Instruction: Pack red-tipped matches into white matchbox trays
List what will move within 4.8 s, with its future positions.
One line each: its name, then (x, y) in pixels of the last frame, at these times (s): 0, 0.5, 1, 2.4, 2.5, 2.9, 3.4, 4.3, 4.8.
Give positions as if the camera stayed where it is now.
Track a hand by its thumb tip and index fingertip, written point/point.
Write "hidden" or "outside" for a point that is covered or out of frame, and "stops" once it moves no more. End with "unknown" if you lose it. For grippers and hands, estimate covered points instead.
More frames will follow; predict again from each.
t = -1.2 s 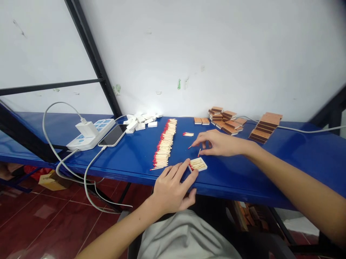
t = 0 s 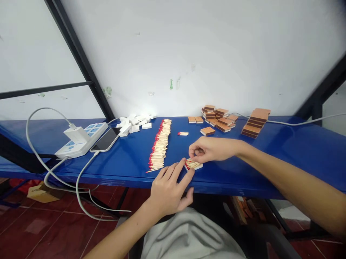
right hand: (192, 163)/(195, 164) (193, 163)/(193, 163) (191, 164)/(194, 163) (188, 164)/(191, 163) (188, 165)/(189, 163) (188, 140)/(181, 134) (184, 141)/(178, 137) (185, 140)/(179, 136) (185, 139)/(182, 137)

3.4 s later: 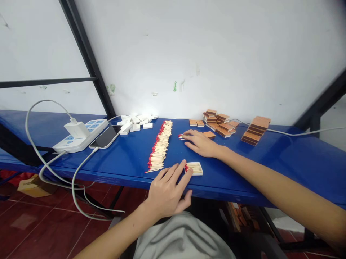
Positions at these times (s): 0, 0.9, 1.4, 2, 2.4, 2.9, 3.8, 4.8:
right hand: (185, 143)/(180, 139) (186, 142)/(181, 138) (187, 141)/(183, 139) (186, 141)/(182, 142) (186, 141)/(182, 136) (184, 136)/(182, 134) (185, 138)/(180, 139) (186, 139)/(184, 142)

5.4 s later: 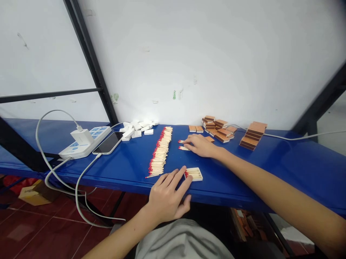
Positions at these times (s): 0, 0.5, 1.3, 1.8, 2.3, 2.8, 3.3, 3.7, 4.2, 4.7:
small bunch of red-tipped matches: (184, 148) (184, 150) (192, 154) (194, 156) (195, 157) (194, 156) (192, 174) stops
left hand: (187, 195)/(191, 177) (187, 195)/(191, 177) (187, 195)/(193, 178) (187, 195)/(193, 179) (187, 195)/(193, 179) (187, 195)/(193, 178) (189, 196)/(196, 180) (189, 195)/(197, 179) (187, 193)/(194, 179) (182, 193)/(191, 188)
right hand: (184, 144)/(182, 146) (185, 149)/(189, 154) (195, 154)/(195, 155) (195, 156)/(199, 158) (197, 159)/(200, 159) (197, 160)/(199, 160) (195, 176)/(198, 176) stops

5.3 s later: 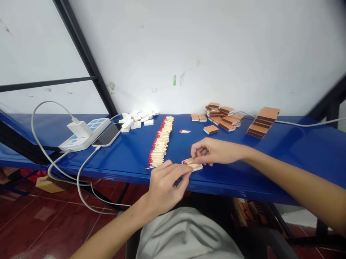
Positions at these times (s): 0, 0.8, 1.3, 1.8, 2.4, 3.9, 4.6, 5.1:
brown matchbox sleeve: (211, 129) (211, 129) (211, 129) (211, 129) (211, 129) (206, 159) (205, 163) (201, 162)
left hand: (188, 171)/(193, 172) (182, 173)/(184, 171) (191, 173)/(187, 165) (187, 172)/(187, 172) (186, 173)/(190, 170) (186, 171)/(189, 163) (189, 173)/(190, 167) (189, 173)/(189, 167)
right hand: (193, 164)/(196, 164) (194, 171)/(190, 162) (197, 172)/(193, 166) (196, 169)/(196, 165) (194, 167)/(194, 165) (210, 168)/(192, 157) (204, 173)/(187, 154) (202, 173)/(189, 156)

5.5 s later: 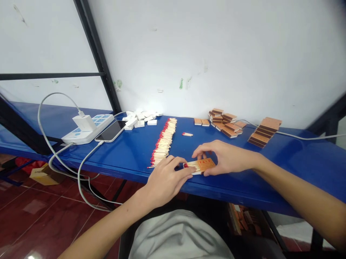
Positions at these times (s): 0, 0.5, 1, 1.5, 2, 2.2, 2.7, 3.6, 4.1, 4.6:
white matchbox tray with matches: (192, 168) (189, 169) (190, 174) (203, 178) hidden hidden hidden hidden hidden hidden
brown matchbox sleeve: (206, 165) (198, 166) (193, 174) (207, 177) (263, 132) (262, 133) (269, 123) stops
small bunch of red-tipped matches: (187, 135) (187, 135) (187, 135) (187, 135) (187, 135) (187, 135) (187, 135) (187, 135) (186, 135) (185, 147)
empty white matchbox tray: hidden hidden hidden hidden (129, 124) (130, 125) (132, 121) (188, 168) (198, 169) (197, 169)
brown matchbox sleeve: (198, 122) (198, 122) (198, 122) (198, 122) (198, 122) (198, 122) (198, 122) (201, 128) stops
left hand: (190, 175)/(196, 170) (192, 178)/(191, 154) (198, 191)/(191, 163) (185, 191)/(185, 166) (132, 126)/(130, 119) (133, 131)/(131, 122) (135, 123)/(134, 116) (184, 159)/(194, 161) (202, 176)/(207, 166) (212, 211)/(213, 215)
right hand: (205, 177)/(194, 161) (197, 179)/(188, 161) (194, 188)/(188, 175) (214, 181)/(204, 183) (261, 135)/(260, 132) (258, 139)/(260, 138) (226, 133)/(222, 132) (200, 132)/(197, 131) (187, 136)/(188, 139) (188, 149)/(185, 151)

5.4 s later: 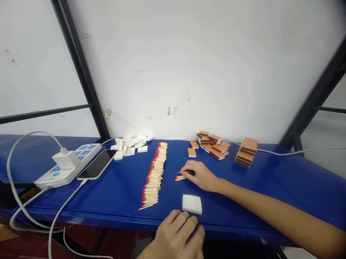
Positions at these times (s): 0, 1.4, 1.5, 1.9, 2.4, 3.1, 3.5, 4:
right hand: (181, 172)/(180, 176) (184, 179)/(178, 181) (184, 180)/(177, 182) (184, 183)/(179, 185) (184, 181)/(178, 183) (183, 181)/(178, 181) (184, 181)/(178, 180) (183, 179)/(178, 177)

